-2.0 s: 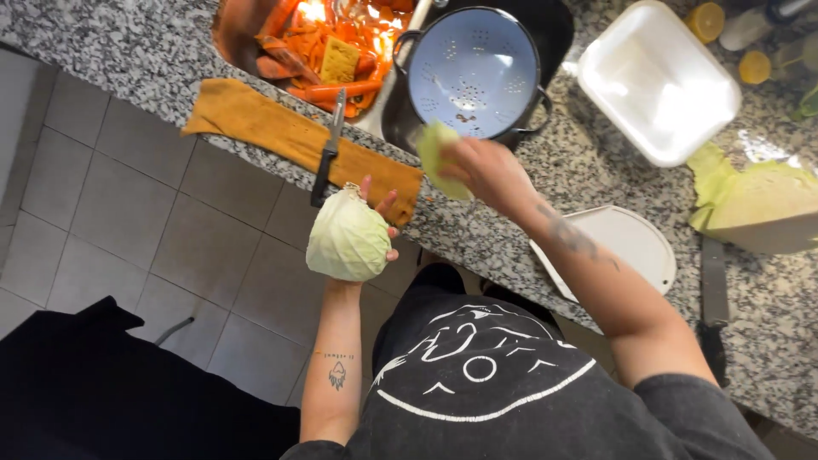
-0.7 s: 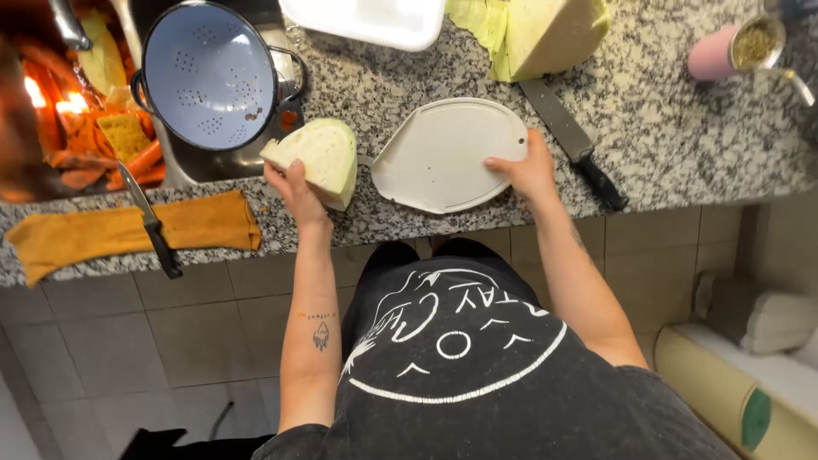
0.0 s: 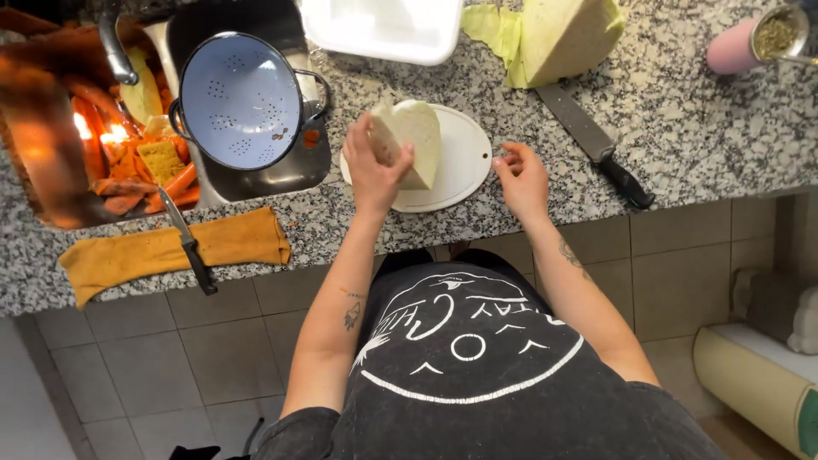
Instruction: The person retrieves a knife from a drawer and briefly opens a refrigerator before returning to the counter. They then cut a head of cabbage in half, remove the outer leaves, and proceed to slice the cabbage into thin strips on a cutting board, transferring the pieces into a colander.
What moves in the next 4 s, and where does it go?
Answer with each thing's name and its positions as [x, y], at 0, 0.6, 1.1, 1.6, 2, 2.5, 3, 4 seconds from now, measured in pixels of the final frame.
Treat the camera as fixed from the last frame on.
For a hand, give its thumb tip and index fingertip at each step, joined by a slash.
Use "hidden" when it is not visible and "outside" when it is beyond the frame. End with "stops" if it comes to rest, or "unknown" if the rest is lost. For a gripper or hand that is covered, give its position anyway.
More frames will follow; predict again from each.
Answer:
small cabbage wedge: [409, 143] [428, 152] [424, 172] [417, 156] [416, 154] [416, 154] [412, 155] [408, 155]
large black-handled knife: [594, 143] [589, 144] [490, 176] [440, 178] [434, 169] [430, 158] [423, 154] [432, 165]
left hand: [411, 145]/[370, 115] [434, 190]/[428, 118] [437, 200]/[407, 140] [431, 179]/[395, 128] [431, 177]/[397, 125] [429, 180]/[392, 129] stops
right hand: [499, 157]/[507, 145] [603, 186]/[614, 168] [517, 221]/[522, 210] [467, 212]/[474, 202] [467, 205]/[474, 208] [456, 194]/[460, 198] [452, 189]/[452, 192] [457, 205]/[460, 206]

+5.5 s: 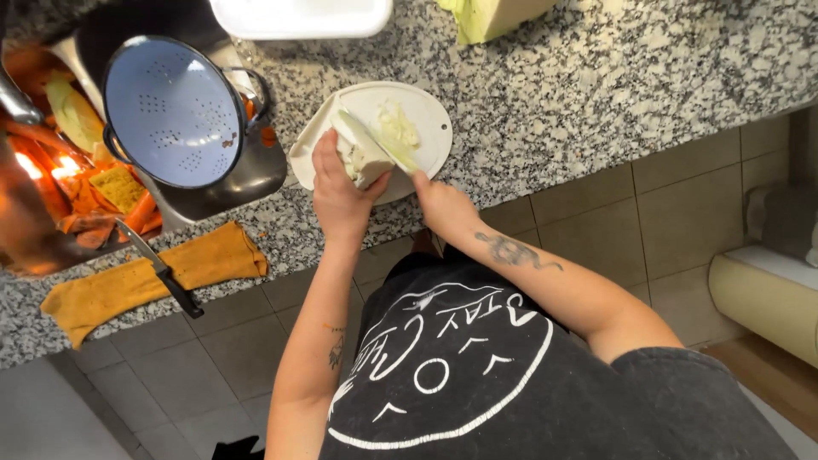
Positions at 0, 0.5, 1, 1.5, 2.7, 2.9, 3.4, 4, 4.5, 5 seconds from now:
large black-handled knife: [394, 151] [388, 157] [372, 135] [382, 146] [405, 146] [406, 151] [393, 153] [386, 141] stops
left hand: [385, 172]/[330, 128] [385, 176]/[331, 131] [384, 173]/[331, 128] [386, 172]/[330, 129] [393, 182]/[338, 135] [400, 179]/[344, 136] [392, 184]/[341, 127] [389, 179]/[341, 125] [387, 178]/[336, 124] [383, 178]/[328, 126]
right hand: [422, 193]/[418, 183] [410, 194]/[417, 192] [396, 174]/[397, 170] [409, 182]/[406, 171] [428, 182]/[431, 168] [424, 183]/[428, 169] [415, 187]/[419, 184] [407, 176]/[410, 175] [407, 184]/[410, 173] [415, 188]/[414, 175]

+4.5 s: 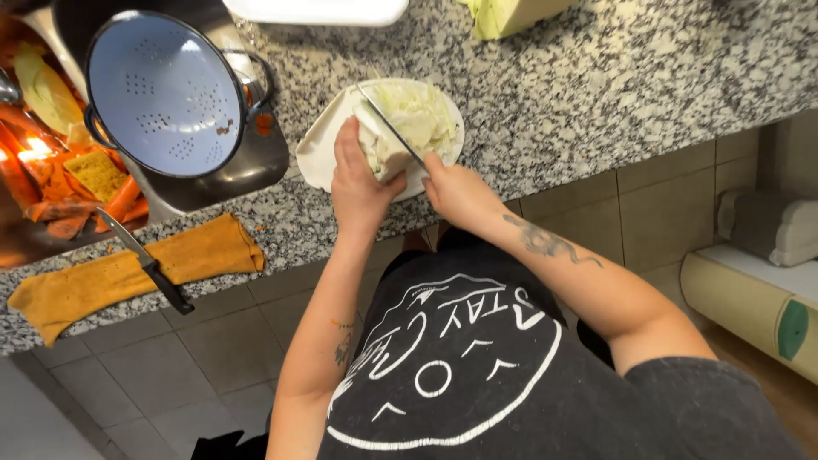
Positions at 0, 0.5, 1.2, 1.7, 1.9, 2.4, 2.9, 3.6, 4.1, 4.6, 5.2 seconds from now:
small cabbage wedge: [382, 143] [381, 145] [373, 151] [365, 169] stops
large black-handled knife: [406, 146] [401, 143] [418, 130] [484, 117] [484, 117] [487, 99] [429, 98] [448, 102] [427, 112] [433, 148] [423, 156]
thin cabbage slice: hidden hidden hidden hidden [426, 116] [442, 138] [412, 148] [435, 129] [443, 142] [427, 158] hidden
left hand: [401, 178]/[353, 122] [397, 179]/[345, 123] [422, 166]/[353, 113] [426, 122]/[426, 128] [422, 122]/[425, 114] [443, 145]/[429, 129] [410, 133]/[401, 131] [414, 124]/[407, 124] [430, 137]/[428, 138] [423, 135]/[423, 145] [416, 141]/[420, 150]
right hand: [422, 185]/[425, 175] [426, 189]/[425, 176] [435, 180]/[445, 175] [487, 158]/[494, 148] [480, 164]/[495, 140] [437, 164]/[479, 116] [410, 157]/[439, 139] [421, 177]/[450, 152] [429, 136]/[442, 155] [432, 145]/[437, 181] [420, 158]/[427, 191]

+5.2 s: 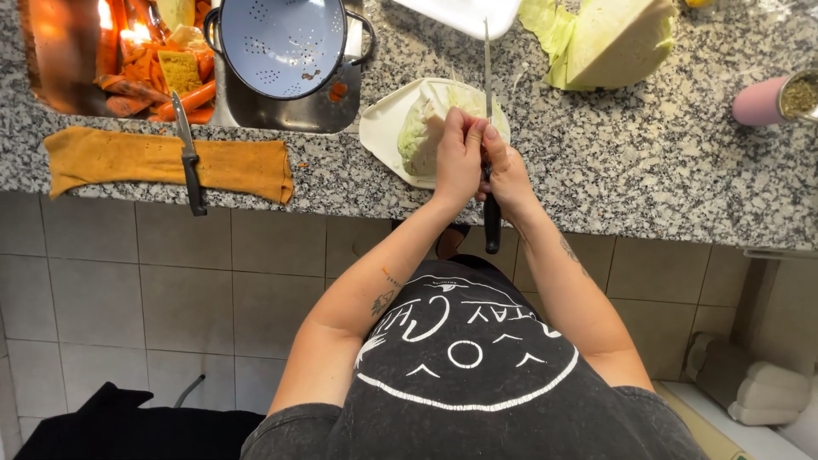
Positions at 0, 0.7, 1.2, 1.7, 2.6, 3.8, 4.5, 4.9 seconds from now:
small cabbage wedge: [421, 135] [421, 135] [421, 135] [446, 119] [446, 118] [437, 120] [438, 118] [433, 123]
large black-handled knife: [488, 121] [488, 87] [498, 84] [468, 135] [459, 130] [455, 127] [447, 120] [453, 151]
left hand: [480, 117]/[479, 130] [323, 92]/[323, 90] [435, 136]/[405, 80] [456, 153]/[441, 66] [454, 154]/[435, 78] [451, 153]/[429, 76] stops
right hand: [487, 119]/[477, 157] [505, 100]/[502, 108] [503, 123]/[507, 112] [473, 182]/[479, 188] [466, 176]/[467, 177] [462, 166]/[465, 171] [459, 169]/[461, 165] [460, 187]/[460, 182]

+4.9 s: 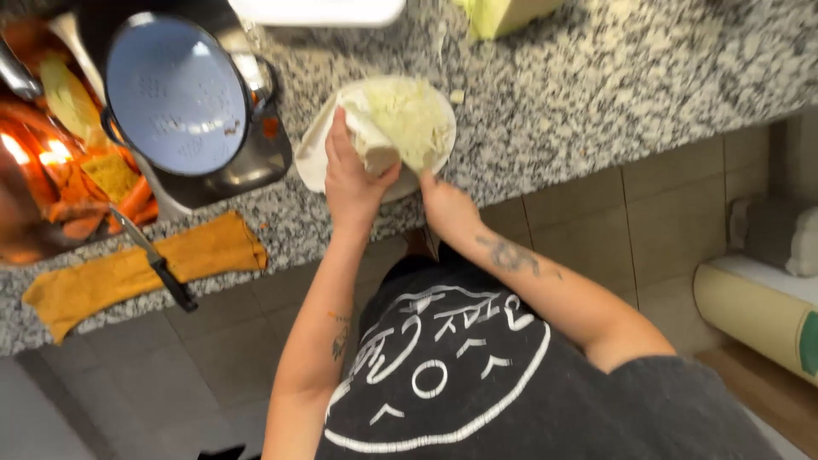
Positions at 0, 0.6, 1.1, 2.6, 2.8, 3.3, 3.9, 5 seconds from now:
small cabbage wedge: [368, 135] [368, 134] [370, 135] [350, 133] [350, 130] [354, 135] [350, 131] [327, 147]
large black-handled knife: [403, 151] [395, 136] [381, 124] [374, 130] [370, 129] [375, 136] [376, 140] [453, 85]
left hand: [397, 160]/[337, 102] [392, 171]/[331, 104] [396, 164]/[332, 102] [384, 167]/[314, 115] [383, 168]/[318, 118] [382, 166]/[319, 118] [378, 159]/[315, 116] [325, 143]/[284, 150]
right hand: [425, 185]/[424, 179] [421, 177]/[426, 180] [405, 166]/[408, 167] [401, 168]/[406, 175] [398, 170]/[401, 167] [397, 167]/[401, 166] [402, 183]/[404, 183] [458, 134]/[478, 106]

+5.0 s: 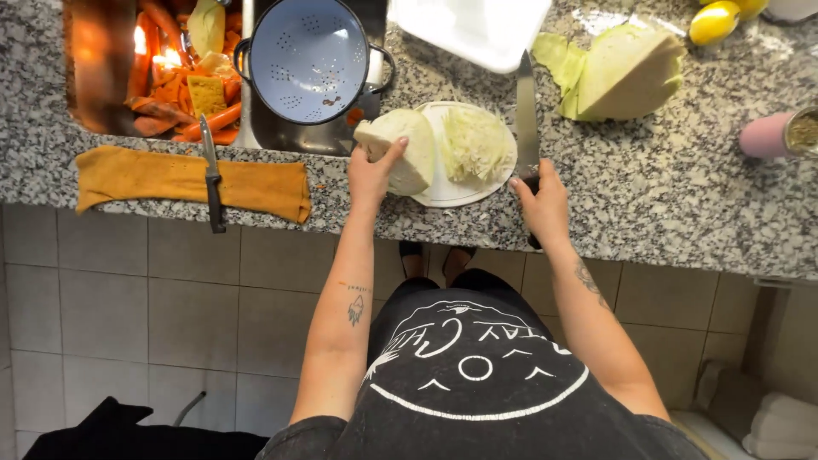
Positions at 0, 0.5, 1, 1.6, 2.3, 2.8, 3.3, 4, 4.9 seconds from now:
small cabbage wedge: [400, 148] [506, 141] [581, 154] [581, 154] [581, 154] [581, 154] [581, 154] [581, 154] [453, 151]
white cutting board: [447, 155] [447, 155] [447, 155] [404, 134] [219, 92] [225, 82] [285, 153] [465, 157] [465, 157]
large black-handled knife: [528, 141] [613, 125] [636, 126] [544, 109] [229, 101] [265, 76] [357, 61] [613, 213] [495, 119]
pile of shredded cabbage: [474, 144] [474, 144] [474, 144] [427, 119] [263, 76] [321, 57] stops
left hand: [414, 138]/[368, 134] [521, 135]/[495, 137] [532, 145]/[512, 128] [337, 131]/[340, 132] [142, 82]/[155, 84] [131, 57]/[144, 61] [196, 126]/[209, 131] [525, 136]/[513, 103] [473, 174]/[446, 130]
right hand: [517, 180]/[539, 166] [592, 168]/[603, 165] [610, 179]/[621, 175] [532, 159]/[542, 155] [267, 131]/[256, 104] [290, 108]/[287, 78] [391, 95]/[374, 65] [608, 203]/[618, 209] [498, 158]/[503, 161]

